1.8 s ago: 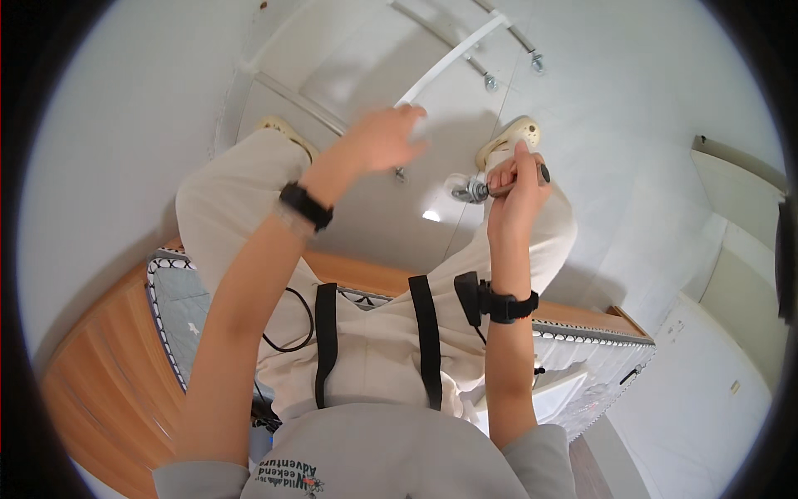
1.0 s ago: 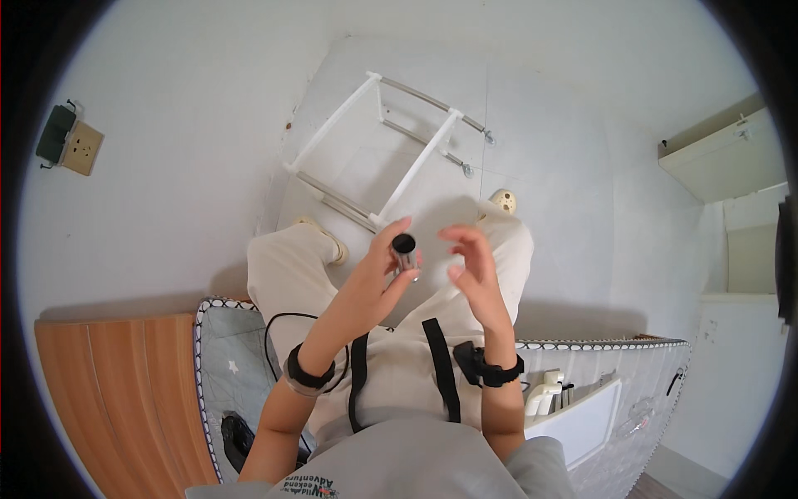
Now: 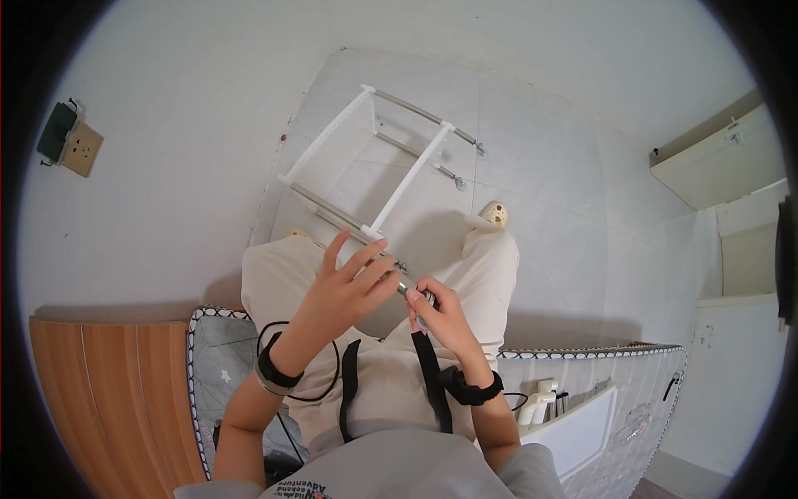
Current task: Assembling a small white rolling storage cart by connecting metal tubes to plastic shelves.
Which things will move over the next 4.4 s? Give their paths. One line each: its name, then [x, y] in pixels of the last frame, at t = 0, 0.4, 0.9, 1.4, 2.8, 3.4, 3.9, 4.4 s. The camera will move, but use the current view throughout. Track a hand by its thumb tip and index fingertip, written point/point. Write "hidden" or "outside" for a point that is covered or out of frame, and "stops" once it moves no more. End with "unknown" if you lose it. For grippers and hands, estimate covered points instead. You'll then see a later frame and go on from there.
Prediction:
short metal tube: [394, 282] [397, 299] [396, 304] [392, 310] [387, 313] [381, 314] [379, 315] [373, 310]
caster wheel: [426, 299] [416, 305] [415, 306] [412, 310] hidden [412, 317] [410, 316] hidden
left hand: [375, 286]/[390, 278] [377, 298]/[386, 286] [396, 308]/[397, 290] [391, 324]/[395, 301] [389, 328]/[394, 306] [380, 325]/[377, 304] [384, 331]/[384, 309] [377, 321]/[374, 303]

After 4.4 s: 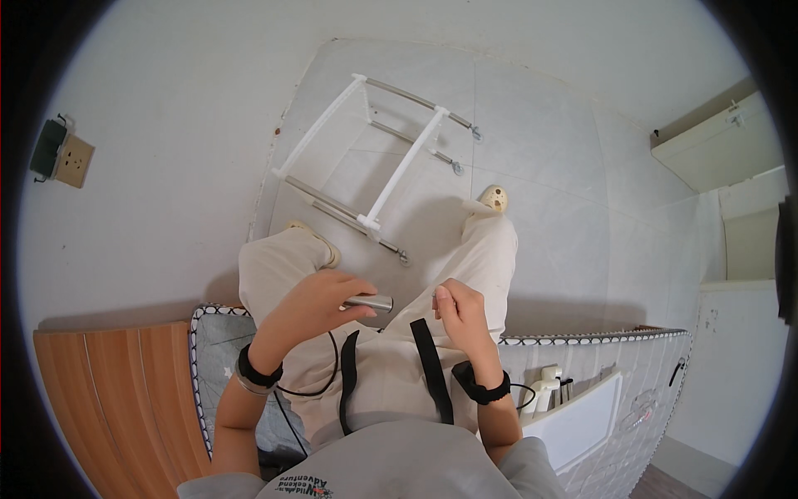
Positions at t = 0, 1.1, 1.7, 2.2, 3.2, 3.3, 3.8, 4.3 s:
white cart frame with shelves and metal tubes: [365, 151] [365, 151] [365, 151] [365, 151] [365, 151] [365, 151] [367, 167] [362, 174]
short metal tube: [368, 302] [581, 404] [557, 419] [557, 419] hidden hidden hidden hidden
caster wheel: hidden [591, 407] [547, 436] [556, 436] hidden hidden hidden hidden
short metal tube: [460, 121] [460, 121] [460, 121] [460, 121] [460, 121] [460, 121] [463, 129] [459, 185]
caster wheel: [476, 133] [476, 133] [476, 133] [476, 133] [476, 133] [476, 133] [479, 142] [474, 207]
left hand: [372, 313]/[368, 295] [386, 300]/[397, 280] [390, 287]/[389, 282] [385, 284]/[384, 280] [379, 166]/[379, 169] [385, 175]/[377, 170] [392, 202]/[391, 194] [357, 231]/[360, 219]
right hand: [434, 291]/[436, 297] [592, 392]/[591, 392] [561, 432]/[557, 436] [590, 427]/[590, 426] [538, 52]/[533, 54] [499, 96]/[498, 98] [483, 163]/[481, 163] [463, 186]/[472, 178]

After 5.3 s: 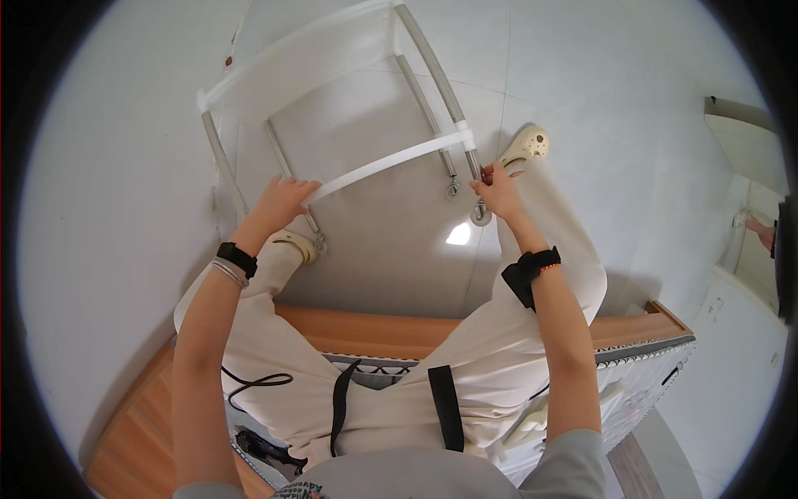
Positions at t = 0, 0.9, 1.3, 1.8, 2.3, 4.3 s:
short metal tube: [475, 168] [434, 210] [439, 205] [445, 202] stops
caster wheel: [480, 212] [428, 244] [436, 239] [437, 241] [440, 237] [434, 240]
left hand: [302, 211]/[315, 186] [421, 172]/[405, 163] [429, 169]/[407, 162] [436, 168]/[414, 161] stops
right hand: [468, 183]/[481, 176] [415, 189]/[426, 203] [422, 187]/[437, 197] [434, 184]/[435, 194] [426, 180]/[434, 186] [433, 178]/[435, 193]

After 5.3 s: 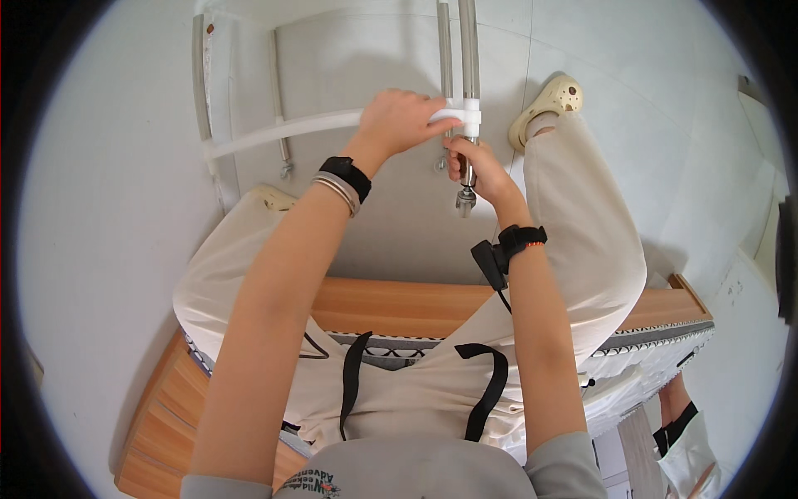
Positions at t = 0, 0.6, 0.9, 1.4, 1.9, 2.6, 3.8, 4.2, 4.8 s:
short metal tube: [469, 162] [471, 163] [467, 162] [462, 164] [452, 157] [463, 165] [454, 160] [453, 163] [454, 168]
caster wheel: [465, 202] [467, 202] [463, 201] [458, 204] [445, 204] [461, 201] [449, 200] stops
left hand: [457, 124]/[432, 112] [458, 124]/[432, 112] [456, 118]/[427, 112] [481, 76]/[441, 49] [472, 72]/[440, 49] [473, 71]/[442, 49] [468, 71]/[439, 50] [473, 75]/[441, 54] [466, 79]/[437, 57]
right hand: [447, 139]/[460, 153] [445, 143]/[466, 159] [441, 147]/[464, 158] [440, 149]/[452, 159] [438, 138]/[442, 156] [440, 141]/[449, 154] [434, 140]/[438, 157] [432, 143]/[441, 159] [431, 147]/[442, 163]

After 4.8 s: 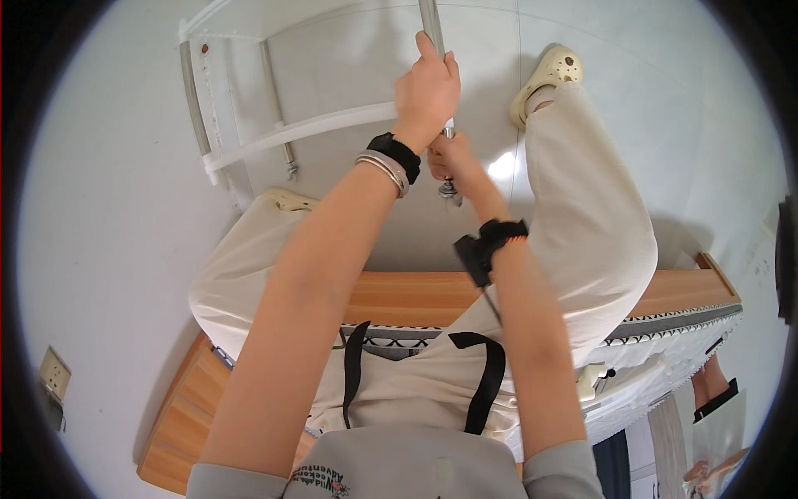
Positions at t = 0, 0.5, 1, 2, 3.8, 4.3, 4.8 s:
right hand: [422, 134]/[436, 149] [427, 138]/[445, 150] [431, 140]/[452, 152] [428, 129]/[434, 146] [422, 127]/[430, 146] [428, 134]/[445, 146] [424, 127]/[429, 139]

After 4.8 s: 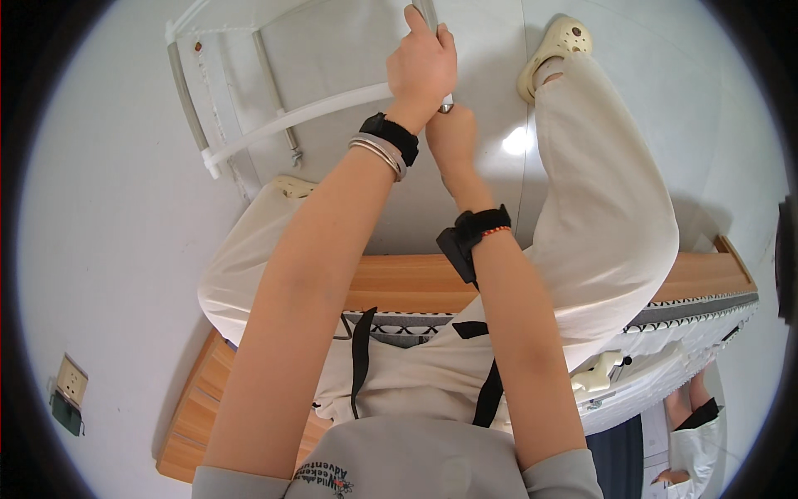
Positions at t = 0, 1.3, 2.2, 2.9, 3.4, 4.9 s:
white cart frame with shelves and metal tubes: [305, 55] [309, 58] [297, 66] [180, 188] stops
short metal tube: [446, 117] [446, 131] [485, 141] [301, 387] [207, 443] [311, 418]
caster wheel: hidden [451, 180] [452, 179] [348, 407] [267, 471] [348, 446]
left hand: [447, 34]/[408, 15] [442, 32]/[405, 13] [424, 36]/[385, 18] [322, 409]/[254, 351] [207, 463]/[154, 415] [293, 405]/[285, 415]
right hand: [423, 103]/[431, 116] [419, 107]/[436, 120] [474, 106]/[481, 128] outside/[301, 398] unknown

